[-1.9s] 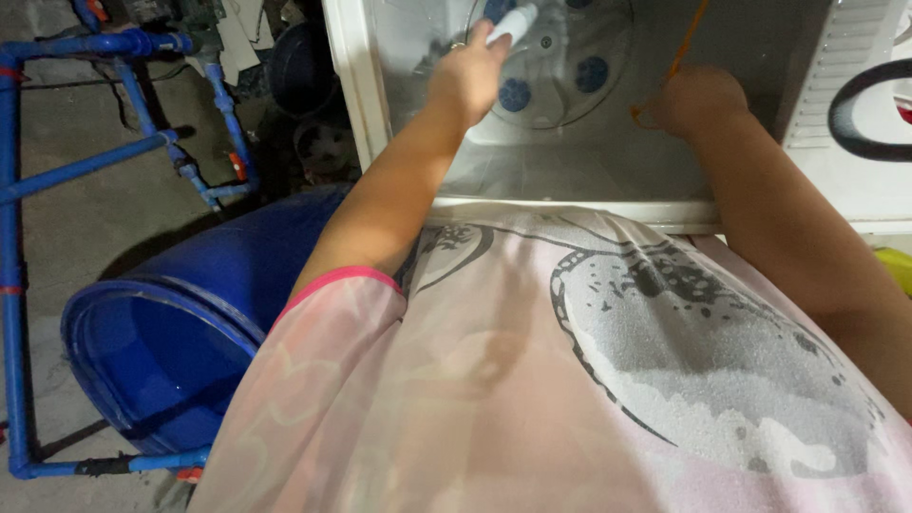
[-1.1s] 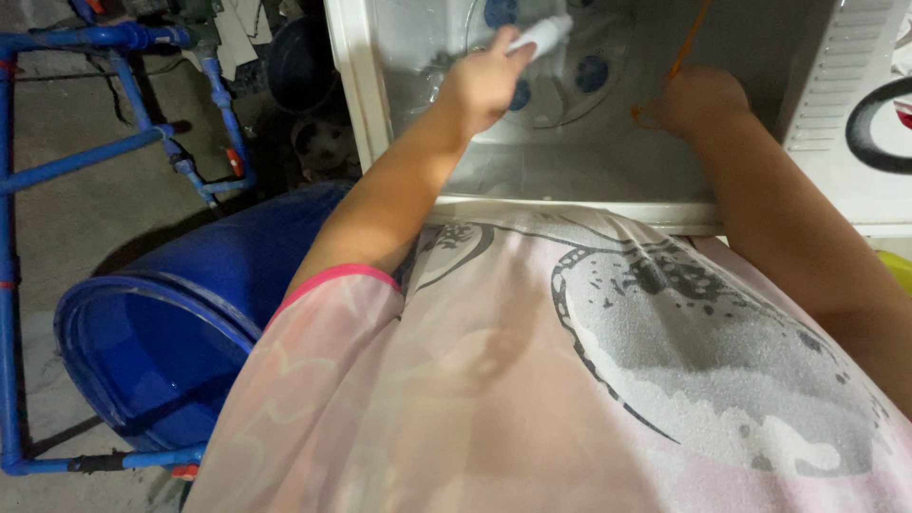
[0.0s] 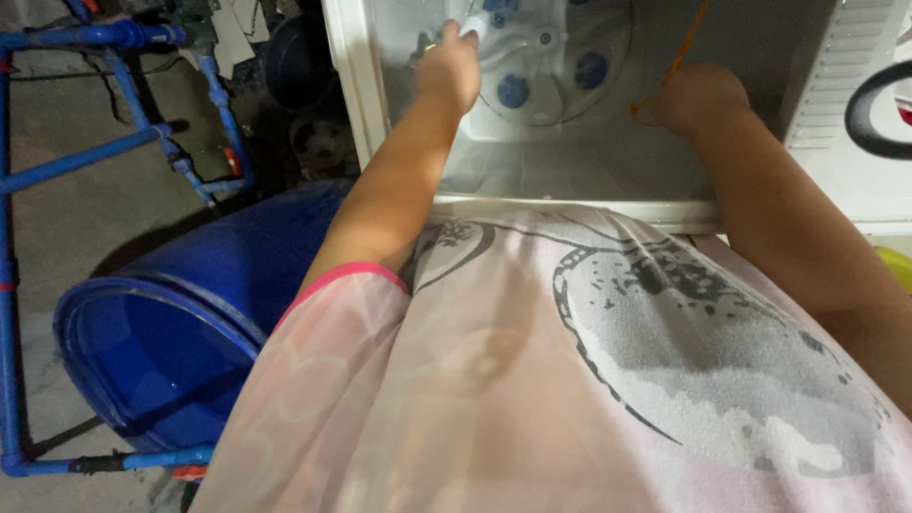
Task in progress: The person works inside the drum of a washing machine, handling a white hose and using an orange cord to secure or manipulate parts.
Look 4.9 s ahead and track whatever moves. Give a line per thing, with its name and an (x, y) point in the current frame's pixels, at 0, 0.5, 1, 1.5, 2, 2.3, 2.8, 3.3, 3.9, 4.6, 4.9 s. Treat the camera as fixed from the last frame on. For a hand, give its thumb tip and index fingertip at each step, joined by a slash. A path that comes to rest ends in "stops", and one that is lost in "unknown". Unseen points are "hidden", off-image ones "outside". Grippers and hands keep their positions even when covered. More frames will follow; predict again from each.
white corrugated hose: (475, 24) (474, 21) (488, 122) (552, 86) (615, 85) (634, 59) (609, 46) (486, 37) (492, 52) (500, 70) (549, 107)
orange cord: (681, 51) (681, 52) (676, 47) (677, 53) (711, 14) outside outside (712, 3) (689, 33) stops
left hand: (468, 54)/(476, 38) (465, 51)/(465, 36) (469, 110)/(475, 108) (524, 107)/(545, 84) (572, 113)/(608, 77) (586, 99)/(615, 58) (573, 95)/(597, 50) (482, 57)/(481, 51) (466, 86)/(463, 85) (485, 63)/(476, 68) (510, 113)/(535, 97)
right hand: (665, 103)/(685, 107) (653, 108)/(678, 104) (649, 97)/(680, 104) (650, 102)/(678, 103) (665, 108)/(668, 67) (661, 63)/(661, 51) (668, 30)/(665, 48) (667, 77)/(680, 84) (666, 95)/(680, 94) (645, 98)/(679, 91) (648, 100)/(680, 92)

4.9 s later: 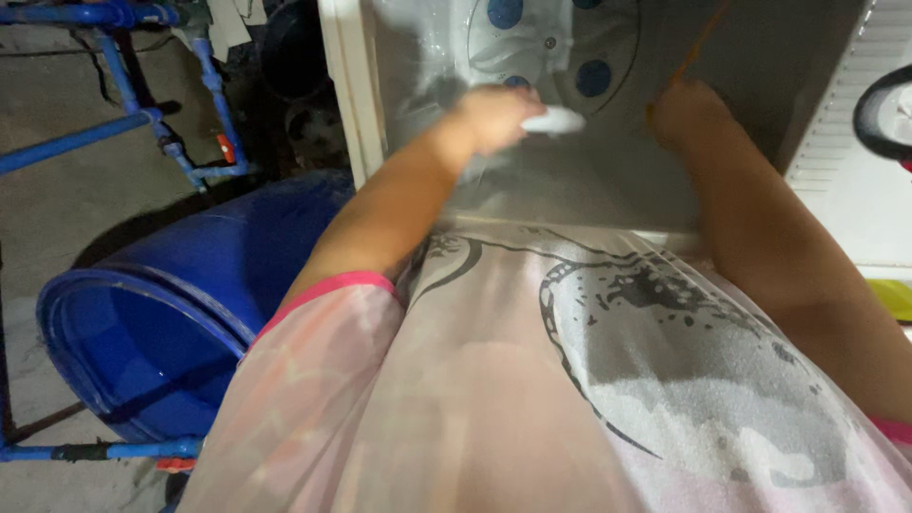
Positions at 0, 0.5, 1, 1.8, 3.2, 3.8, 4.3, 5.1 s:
white corrugated hose: (549, 123) (549, 111) (532, 92) (520, 131) (497, 17) (564, 85) (539, 125) (501, 25)
left hand: (509, 127)/(535, 112) (515, 128)/(530, 113) (496, 106)/(510, 93) (488, 132)/(499, 126) (478, 73)/(498, 40) (541, 106)/(547, 91) (514, 134)/(522, 133) (481, 75)/(488, 64)
right hand: (646, 120)/(677, 113) (651, 121)/(680, 113) (654, 121)/(680, 113) (659, 121)/(682, 112) (664, 121)/(679, 111) (671, 122)/(683, 112) stops

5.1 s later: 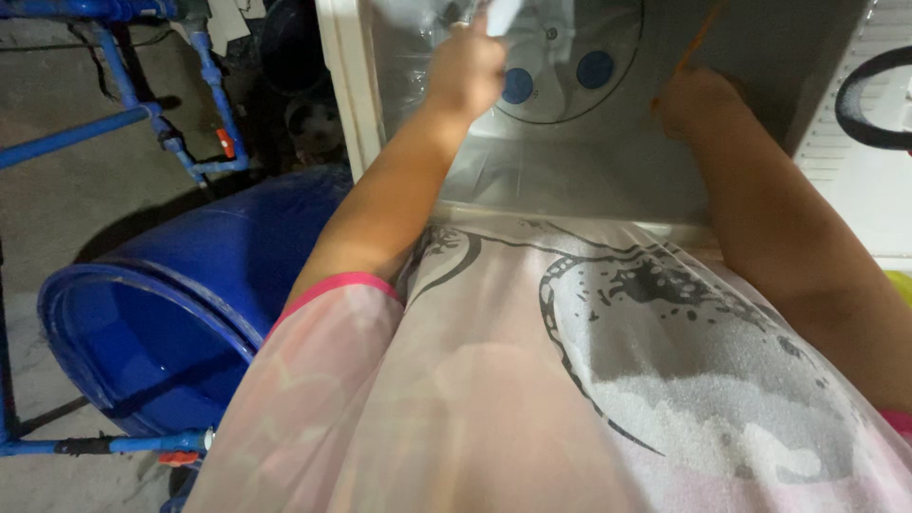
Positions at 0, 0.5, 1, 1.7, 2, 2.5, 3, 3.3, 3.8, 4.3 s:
white corrugated hose: (500, 16) (540, 98) (492, 18) (507, 16) hidden hidden hidden (462, 137) (517, 130) (513, 78)
left hand: (480, 68)/(487, 56) (508, 116)/(513, 105) (484, 56)/(477, 31) (496, 57)/(490, 17) (475, 83)/(476, 87) (450, 92)/(444, 92) (448, 98)/(449, 96) (449, 124)/(448, 126) (494, 139)/(518, 116) (498, 101)/(514, 63)

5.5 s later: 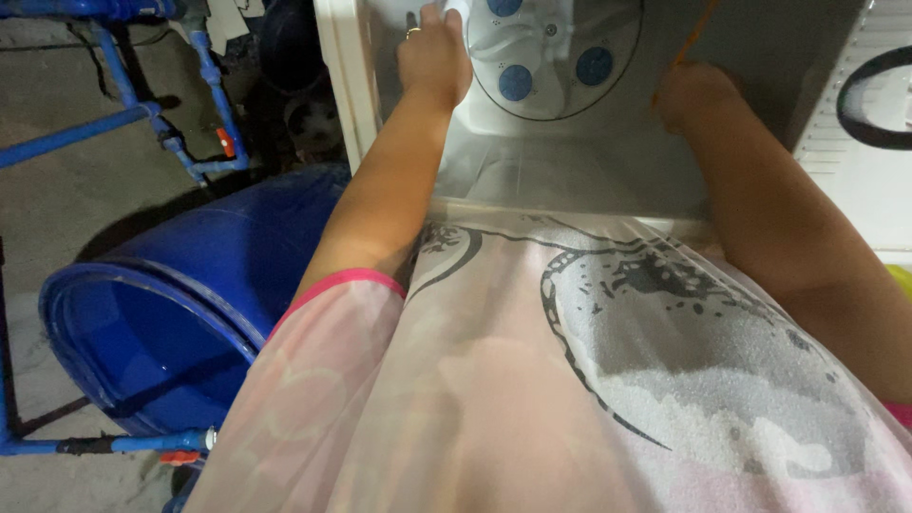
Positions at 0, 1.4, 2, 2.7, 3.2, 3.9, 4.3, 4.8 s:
white corrugated hose: (456, 11) (526, 88) (493, 30) (508, 32) (534, 46) (505, 83) (508, 80) (496, 89)
orange cord: (690, 43) (684, 47) (688, 45) (685, 46) (644, 38) (623, 10) (616, 11) (633, 1)
left hand: (452, 45)/(448, 27) (498, 114)/(518, 86) (486, 68)/(488, 6) (494, 75)/(505, 22) (524, 72)/(531, 19) (537, 66)/(561, 30) (539, 65)/(563, 27) (539, 62)/(553, 23)
right hand: (678, 115)/(683, 99) (680, 116)/(680, 104) (679, 114)/(680, 103) (677, 112)/(678, 101) (615, 103)/(614, 93) (554, 85)/(545, 76) (535, 87)/(535, 87) (581, 65)/(568, 81)

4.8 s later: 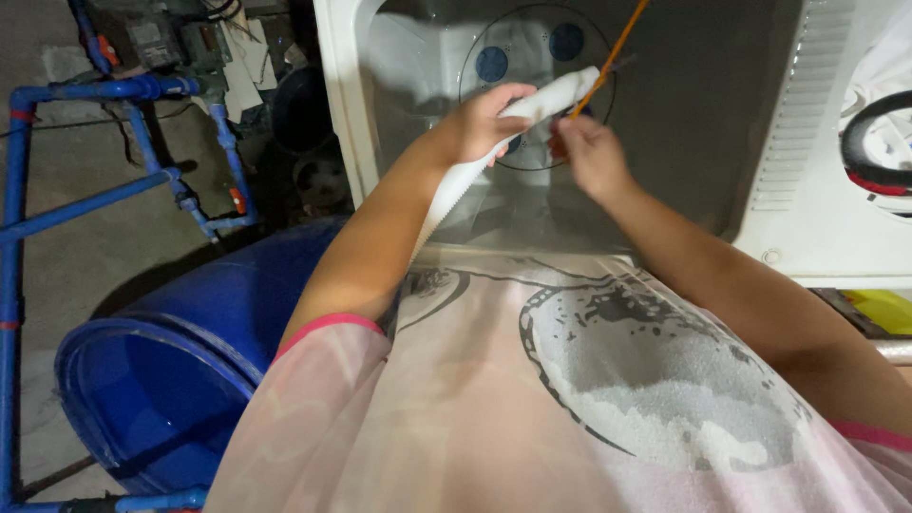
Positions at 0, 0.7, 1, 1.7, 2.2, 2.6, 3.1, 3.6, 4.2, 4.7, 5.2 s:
white corrugated hose: (487, 148) (487, 143) (528, 125) (501, 162) (500, 155) (498, 148) (501, 166) (582, 72) (508, 156) (512, 145) (517, 134)
orange cord: (604, 70) (599, 75) (609, 67) (603, 59) (595, 73) (594, 72) (614, 58) (613, 50) (604, 45) (603, 30) (599, 29)
left hand: (524, 125)/(535, 91) (519, 119)/(537, 102) (543, 138)/(547, 93) (554, 103)/(581, 48) (563, 91)/(588, 37) (563, 86)/(589, 34) (569, 114)/(598, 28) (582, 90)/(577, 53) (592, 76)/(581, 38) (592, 59)/(585, 26) (583, 58)/(585, 27)
right hand: (563, 124)/(553, 138) (591, 115)/(599, 111) (589, 105)/(599, 109) (573, 112)/(580, 104) (547, 118)/(547, 113) (560, 104)/(564, 105) (664, 44)/(652, 52) outside/(646, 27) outside outside outside

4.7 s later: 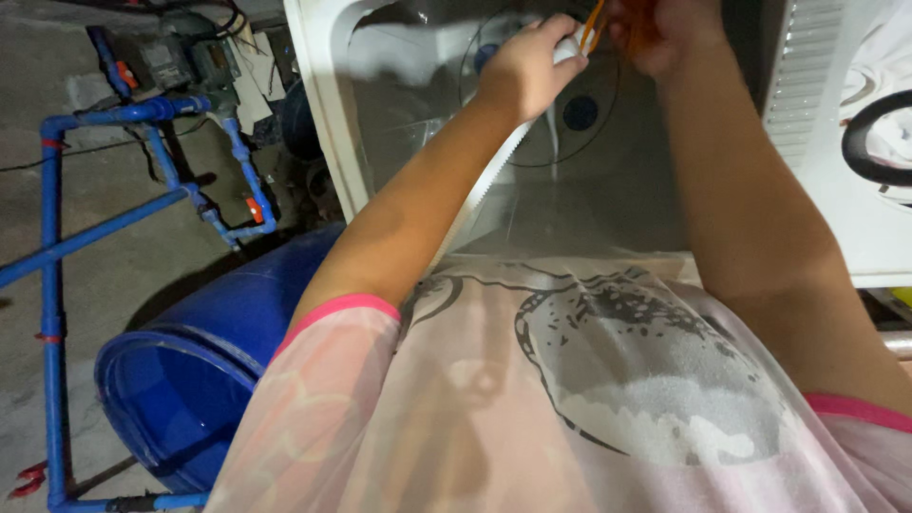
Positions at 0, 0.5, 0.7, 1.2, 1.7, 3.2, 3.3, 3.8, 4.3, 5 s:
white corrugated hose: (504, 151) (511, 138) (512, 142) (510, 138) (508, 137) (509, 146) (502, 153) (496, 148) (498, 144) (465, 215)
orange cord: (591, 29) (586, 29) (584, 30) (565, 33) (536, 33) (537, 46) (533, 48) (545, 41) (560, 72) (566, 84)
left hand: (580, 61)/(571, 28) (572, 59)/(573, 27) (571, 60)/(572, 37) (564, 56)/(562, 44) (555, 48)/(546, 37) (558, 54)/(552, 50) (555, 51)/(554, 47) (550, 63)/(555, 53) (551, 56)/(555, 50) (554, 189)/(564, 142)
right hand: outside outside outside outside (581, 43)/(593, 20) outside (586, 70)/(573, 36) (548, 91)/(548, 79) (577, 90)/(589, 94) (585, 62)/(597, 65)

